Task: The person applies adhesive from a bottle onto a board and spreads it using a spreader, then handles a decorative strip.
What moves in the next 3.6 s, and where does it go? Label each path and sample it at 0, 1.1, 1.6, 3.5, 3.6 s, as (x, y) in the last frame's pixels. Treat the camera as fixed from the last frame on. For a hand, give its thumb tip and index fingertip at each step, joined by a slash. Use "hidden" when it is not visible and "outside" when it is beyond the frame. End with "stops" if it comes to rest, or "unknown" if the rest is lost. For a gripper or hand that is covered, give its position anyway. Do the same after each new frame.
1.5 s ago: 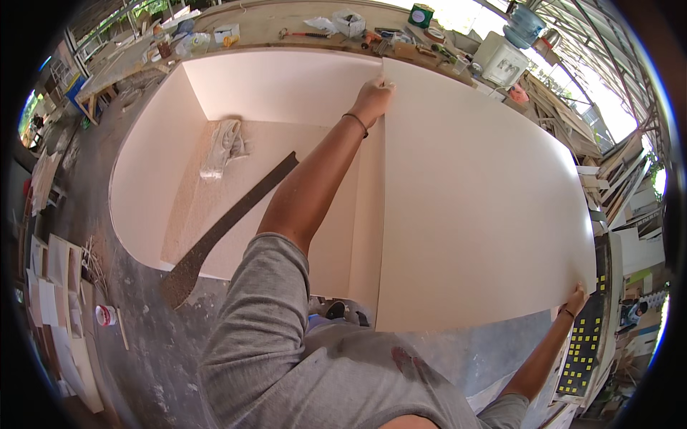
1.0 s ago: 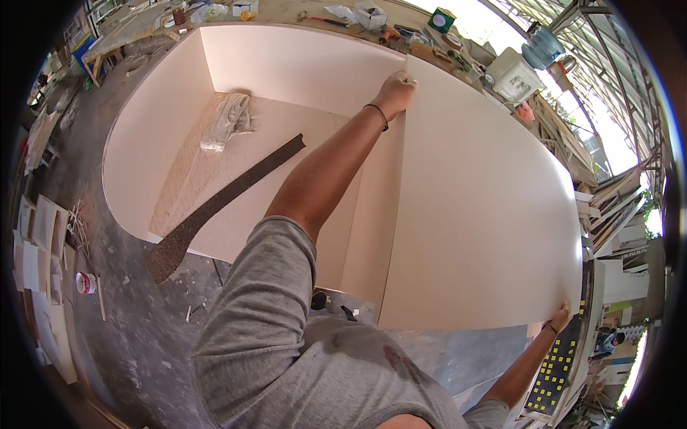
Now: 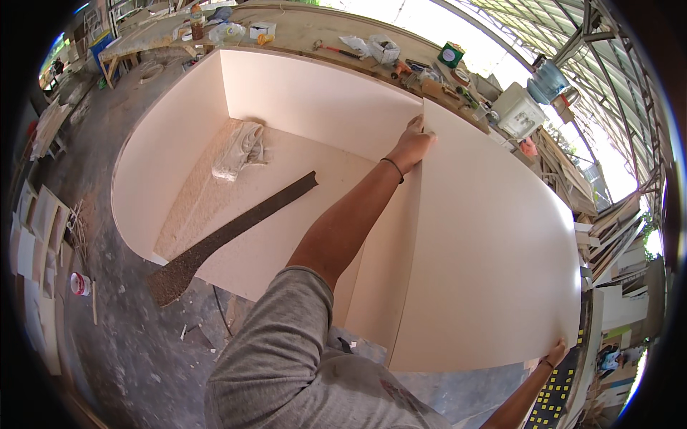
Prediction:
large laminate sheet, cream on one side and dark grey on the other: (494, 247) (466, 254) (489, 265) (489, 255) (497, 255)
left hand: (437, 138)/(423, 117) (409, 127)/(406, 121) (410, 125)/(400, 109) (447, 246)/(438, 205) (451, 257)/(443, 214)
right hand: (562, 335)/(561, 337) (548, 331)/(547, 331) (555, 344)/(555, 344) (566, 322)/(565, 322) (566, 321)/(566, 321)

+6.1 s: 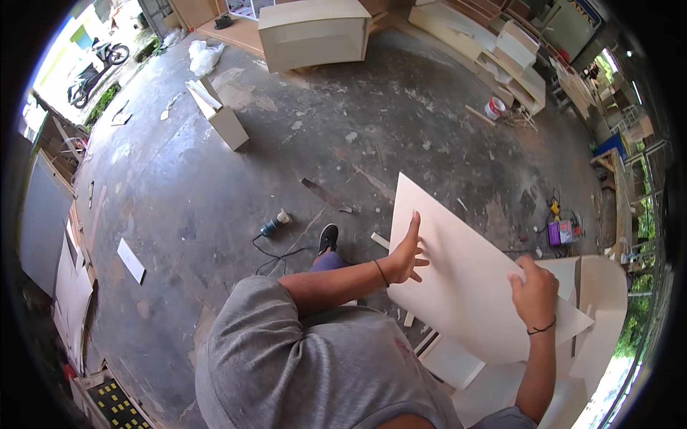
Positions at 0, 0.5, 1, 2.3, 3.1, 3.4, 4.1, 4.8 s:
large laminate sheet, cream on one side and dark grey on the other: (472, 279) (315, 84) (310, 47) outside (313, 26) (328, 17) (380, 34) hidden
left hand: (418, 210)/(420, 235) (329, 76)/(312, 95) (318, 46)/(309, 46) outside (262, 6)/(256, 4) (301, 35)/(300, 28) (386, 100)/(394, 99) (464, 249)/(467, 251)
right hand: (515, 272)/(523, 265) (373, 111)/(373, 109) (356, 90)/(356, 86) (349, 33)/(355, 36) (344, 83)/(350, 89) (334, 98)/(339, 104) (305, 174)/(305, 177) (374, 246)/(369, 247)

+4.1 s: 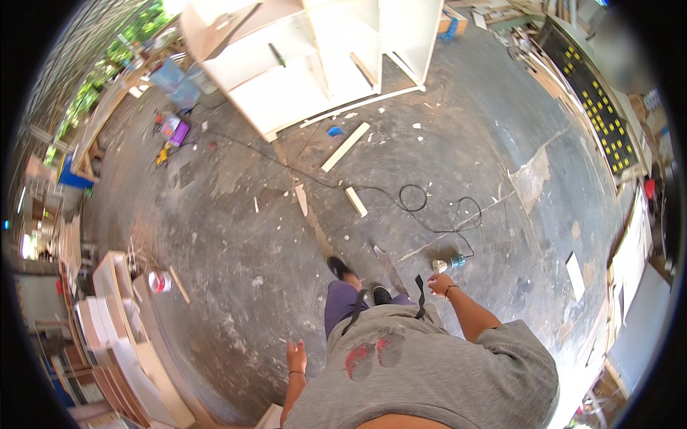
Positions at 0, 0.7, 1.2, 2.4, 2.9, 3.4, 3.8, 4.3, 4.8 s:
long narrow dark laminate edging strip: (363, 104) (363, 104) (363, 104) (389, 76) (401, 41) (400, 36) (420, 48) (412, 41) (428, 40)
left hand: (301, 341)/(288, 340) (304, 144)/(299, 144) (340, 121)/(336, 121) (363, 92)/(365, 85) (375, 50)/(381, 46) (376, 47)/(378, 40) (363, 56)/(368, 50) (402, 53)/(401, 35) (403, 53)/(409, 43)
right hand: (428, 286)/(427, 284) (396, 184)/(398, 188) (385, 153)/(392, 156) (386, 111)/(397, 109) (413, 70)/(412, 64) (429, 68)/(426, 74) (459, 55)/(454, 54) (453, 42)/(445, 40) (496, 38)/(490, 37)

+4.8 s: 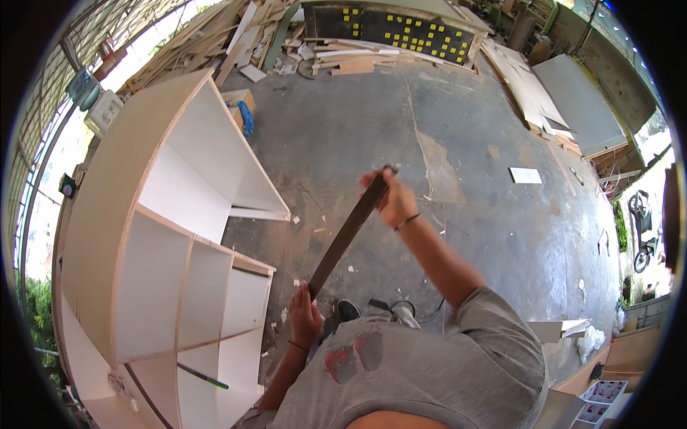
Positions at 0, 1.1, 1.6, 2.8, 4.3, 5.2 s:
long narrow dark laminate edging strip: (325, 270) (321, 284) (316, 290) (309, 275) (281, 368) (282, 353)
left hand: (313, 302)/(302, 283) (327, 278)/(326, 290) (318, 289)/(314, 301) (312, 284)/(279, 267) (265, 384)/(283, 380) (270, 365)/(285, 355)
right hand: (385, 171)/(373, 174) (337, 255)/(322, 246) (339, 264)/(321, 254) (300, 253)/(292, 237) (325, 353)/(315, 350) (299, 324)/(308, 328)

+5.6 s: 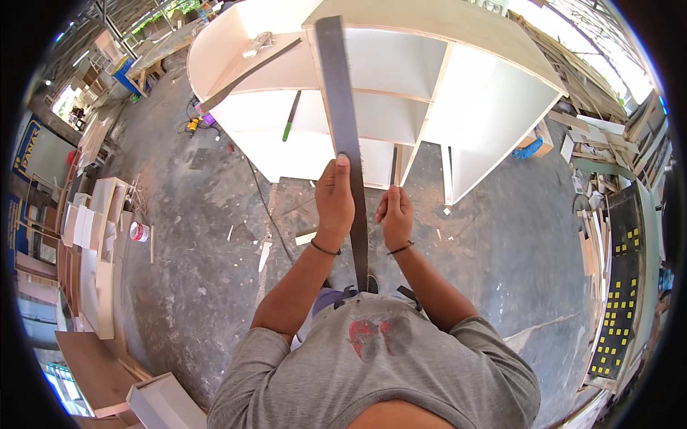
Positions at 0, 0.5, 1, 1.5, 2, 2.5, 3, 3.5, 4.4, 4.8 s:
long narrow dark laminate edging strip: (353, 177) (362, 181) (377, 185) (414, 166) (449, 146) (409, 178) (432, 189) (419, 195) (416, 203) (403, 192)
left hand: (340, 161)/(347, 182) (355, 175)/(366, 191) (378, 192)/(382, 196) (395, 232)/(400, 230) (354, 208)/(328, 183) (374, 210)/(366, 175) (315, 306)/(315, 298) (378, 240)/(353, 207) (303, 271)/(301, 252) (254, 281)/(237, 277)
right hand: (386, 187)/(379, 194) (389, 155)/(379, 168) (379, 164)/(370, 174) (443, 90)/(422, 108) (525, 56)/(507, 43) (475, 104)/(472, 96) (549, 107)/(551, 107) (522, 117)/(516, 112) (473, 164)/(456, 159) (487, 162)/(467, 156)

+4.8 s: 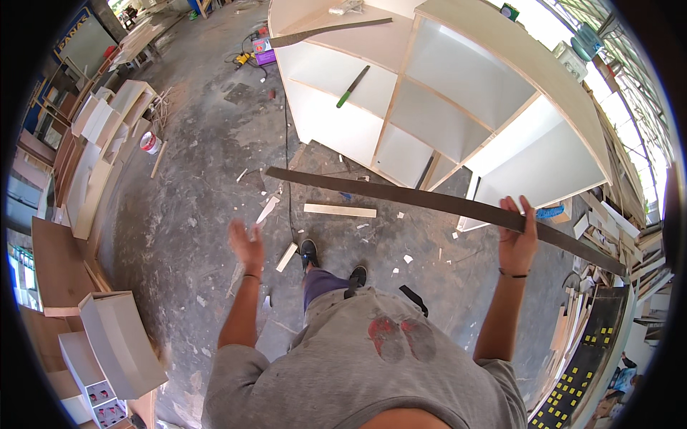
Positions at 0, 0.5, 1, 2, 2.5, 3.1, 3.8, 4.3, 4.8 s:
long narrow dark laminate edging strip: (451, 205) (465, 210) (454, 223) (358, 211) (360, 207) (318, 182) (270, 137) (235, 146) (224, 143)
left hand: (262, 230)/(246, 220) (328, 230)/(329, 209) (344, 216)/(350, 200) (308, 192)/(321, 185) (185, 237)/(193, 225) (255, 233)/(252, 208) (193, 229)/(164, 218) (204, 224)/(199, 209) (193, 224)/(162, 214)
right hand: (534, 212)/(519, 198) (533, 230)/(524, 219) (524, 229)/(512, 216) (457, 212)/(442, 200) (475, 175)/(462, 167) (373, 121)/(361, 124) (276, 108)/(267, 116) (256, 88)/(249, 97) (233, 107)/(226, 115)

